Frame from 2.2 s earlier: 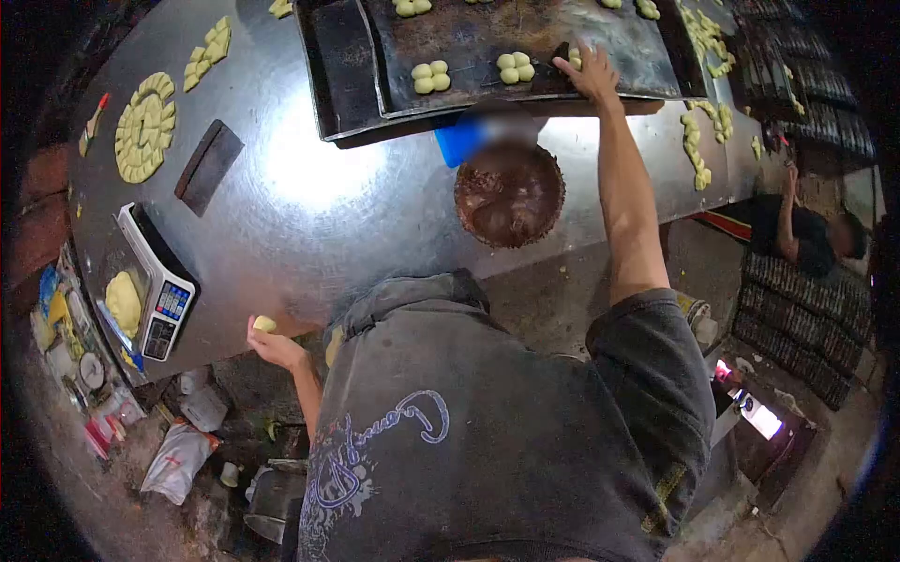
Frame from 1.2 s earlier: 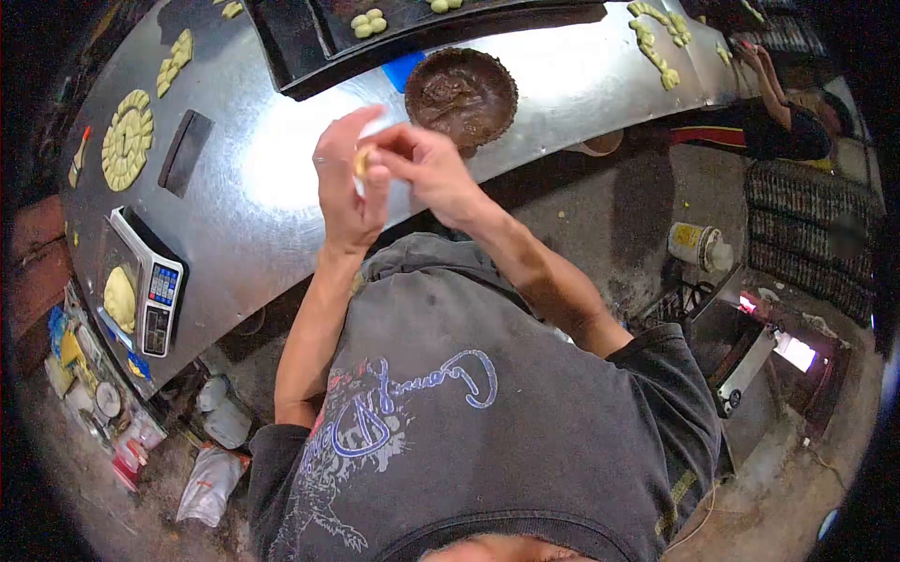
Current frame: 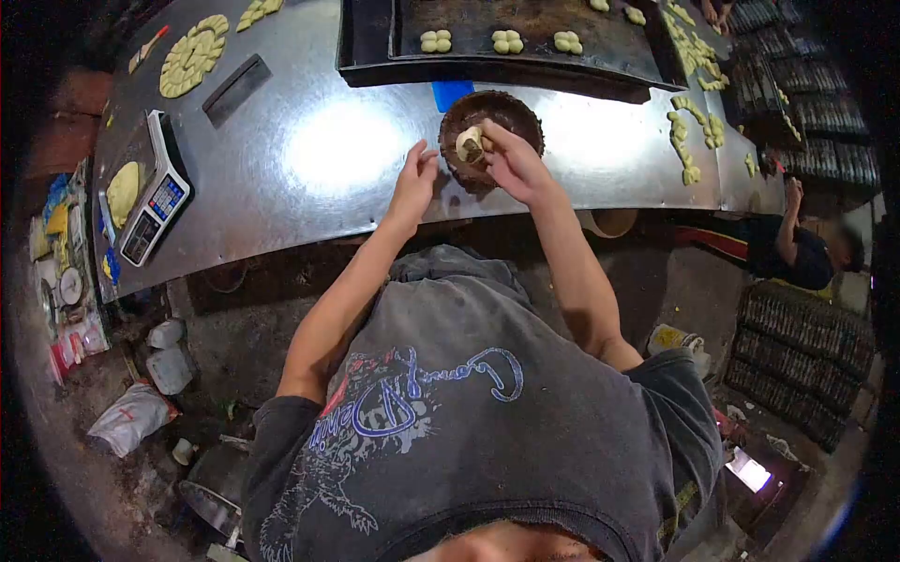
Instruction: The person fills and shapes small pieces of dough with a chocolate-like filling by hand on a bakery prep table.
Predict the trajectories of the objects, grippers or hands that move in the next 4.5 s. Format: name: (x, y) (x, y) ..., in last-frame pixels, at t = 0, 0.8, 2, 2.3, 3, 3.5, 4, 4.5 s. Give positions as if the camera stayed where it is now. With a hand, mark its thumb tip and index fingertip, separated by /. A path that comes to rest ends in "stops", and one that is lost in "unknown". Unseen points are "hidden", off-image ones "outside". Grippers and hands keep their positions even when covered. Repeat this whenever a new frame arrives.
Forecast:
small yellow dough piece: (472, 143) (413, 151) (382, 135) (327, 154) (271, 155) (333, 153) stops
left hand: (434, 155)/(420, 139) (390, 149)/(362, 97) (372, 134)/(374, 115) (266, 148)/(327, 153) (202, 148)/(258, 138) (213, 114)/(232, 111) (235, 22)/(233, 21) (264, 6)/(261, 4)
right hand: (491, 120)/(474, 130) (418, 138)/(416, 146) (371, 124)/(377, 120) (309, 169)/(304, 152) (237, 166)/(222, 149) (299, 132)/(310, 123) (259, 9)/(264, 1) (244, 6)/(248, 7)

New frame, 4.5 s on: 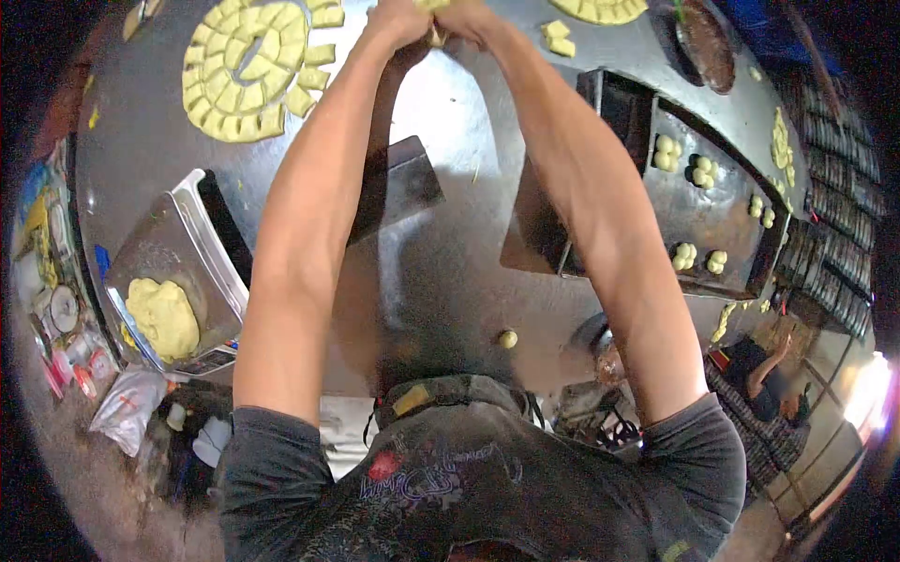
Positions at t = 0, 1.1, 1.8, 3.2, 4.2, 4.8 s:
bunch of cut dough pieces: (433, 17) (435, 353) (425, 357) stops
small yellow dough piece: hidden (482, 369) hidden (594, 440) (617, 454) (598, 467)
left hand: (424, 4)/outside (448, 377)/(451, 355) (589, 484)/(598, 464) (590, 458)/(592, 440) (625, 472)/(627, 454) (601, 485)/(608, 458)
right hand: (402, 4)/(402, 1) (492, 379)/(494, 365) (579, 470)/(574, 453) (602, 458)/(604, 444) (618, 463)/(621, 454) (603, 474)/(606, 478)

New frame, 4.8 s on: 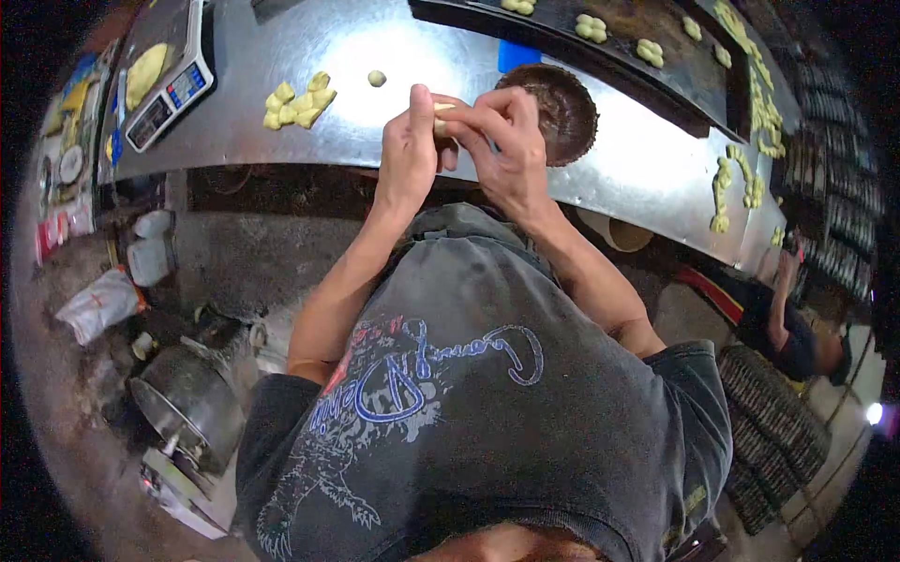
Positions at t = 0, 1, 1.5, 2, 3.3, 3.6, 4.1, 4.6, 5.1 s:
small yellow dough piece: (443, 118) (378, 52) (379, 69) (379, 86) stops
small yellow dough piece: hidden hidden hidden hidden hidden (522, 157) (529, 130) (492, 97) (487, 86)
left hand: (420, 88)/(466, 111) (254, 107)/(274, 99) (282, 123)/(284, 113) (312, 107)/(310, 113) (535, 148)/(548, 113) (550, 187)/(548, 113) (480, 108)/(498, 135) (474, 76)/(483, 84) (439, 51)/(464, 61)
right hand: (455, 128)/(447, 109) (366, 60)/(368, 43) (336, 82)/(330, 68) (345, 41)/(346, 39) (494, 131)/(487, 121) (537, 143)/(527, 136) (535, 120)/(534, 122) (522, 83)/(502, 77) (532, 83)/(511, 71)

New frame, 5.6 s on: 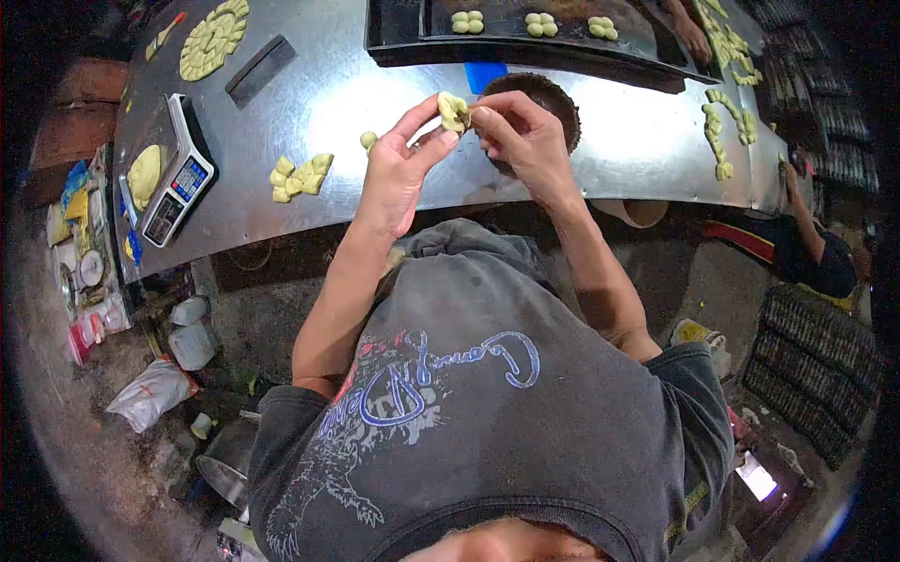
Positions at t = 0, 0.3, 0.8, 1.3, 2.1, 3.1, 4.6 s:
small yellow dough piece: (453, 112) (470, 134) (464, 124) (473, 120) (423, 145) (391, 146) (391, 146)
small yellow dough piece: hidden hidden hidden hidden hidden (306, 167) (522, 141)
left hand: (453, 132)/(447, 100) (458, 138)/(458, 102) (463, 95)/(471, 107) (482, 115)/(482, 80) (372, 133)/(417, 126) (286, 200)/(284, 190) (479, 182)/(475, 168)
right hand: (478, 114)/(475, 111) (481, 110)/(473, 119) (464, 134)/(467, 128) (481, 98)/(480, 93) (388, 121)/(395, 119) (312, 169)/(298, 162) (524, 144)/(522, 140)

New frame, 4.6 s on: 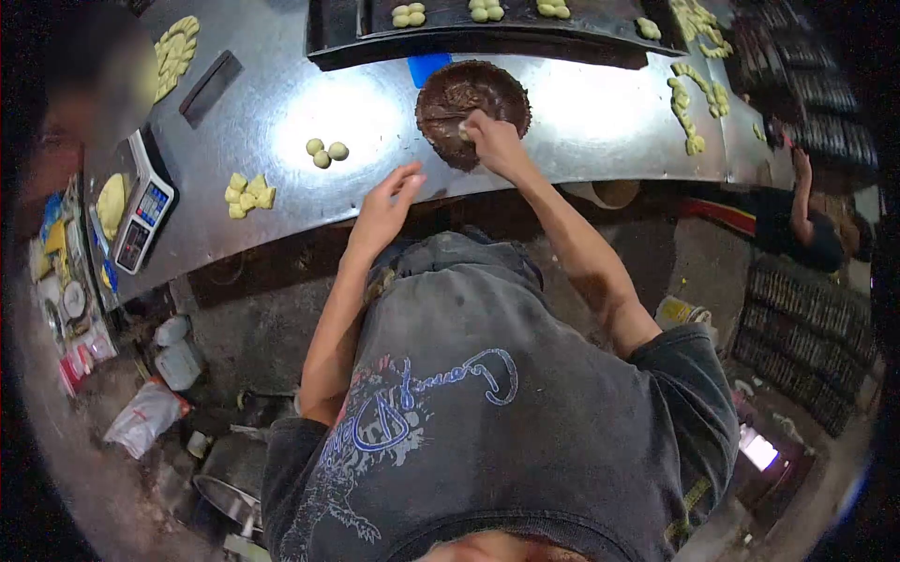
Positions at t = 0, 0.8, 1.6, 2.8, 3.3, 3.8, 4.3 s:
small yellow dough piece: (337, 150) (337, 150) (337, 150) (337, 150) (322, 138) (328, 148) (337, 162)
small yellow dough piece: (467, 131) (133, 185) (148, 185) (170, 234) (246, 165) (266, 159) (296, 152)
left hand: (417, 179)/(416, 165) (311, 136)/(319, 117) (353, 115)/(384, 121) (287, 190)/(298, 175) (313, 163)/(303, 139) (278, 174)/(269, 155) (283, 197)/(287, 193)
right hand: (469, 134)/(467, 130) (328, 142)/(331, 111) (359, 154)/(362, 135) (311, 180)/(301, 163) (325, 159)/(322, 133) (300, 170)/(312, 131) (327, 154)/(327, 157)

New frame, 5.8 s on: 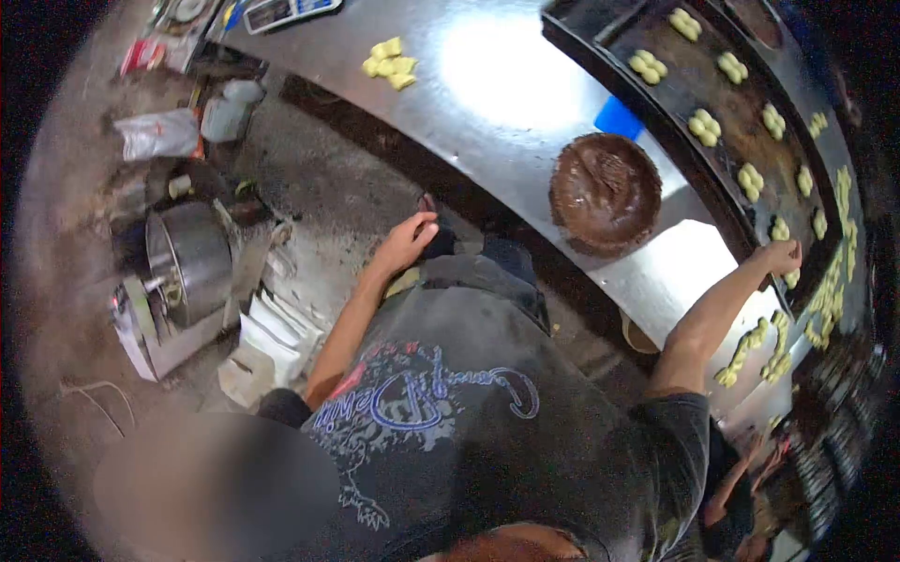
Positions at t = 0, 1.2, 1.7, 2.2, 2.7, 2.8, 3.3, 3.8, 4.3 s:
small yellow dough piece: (790, 280) (704, 102) hidden hidden hidden hidden hidden hidden hidden
small yellow dough piece: (787, 273) (704, 92) hidden hidden hidden hidden hidden hidden hidden
small yellow dough piece: (795, 274) (711, 95) hidden hidden hidden hidden hidden hidden hidden
small yellow dough piece: (793, 282) (708, 108) hidden hidden hidden hidden hidden hidden hidden
small yellow dough piece: hidden (407, 123) (423, 69) (580, 196) (593, 198) (605, 199) (462, 72) (384, 80) (440, 108)
left hand: (434, 228)/(433, 216) (337, 41)/(358, 41) (398, 53)/(442, 17) (542, 165)/(533, 147) (545, 149)/(561, 170) (554, 149)/(562, 167) (445, 83)/(459, 65) (373, 70)/(394, 70) (455, 79)/(488, 61)
right hand: (795, 244)/(795, 243) (403, 118)/(413, 113) (415, 81)/(430, 69) (587, 196)/(595, 185) (606, 184)/(601, 181) (629, 193)/(614, 181) (456, 95)/(487, 68) (399, 72)/(402, 90) (439, 121)/(454, 113)

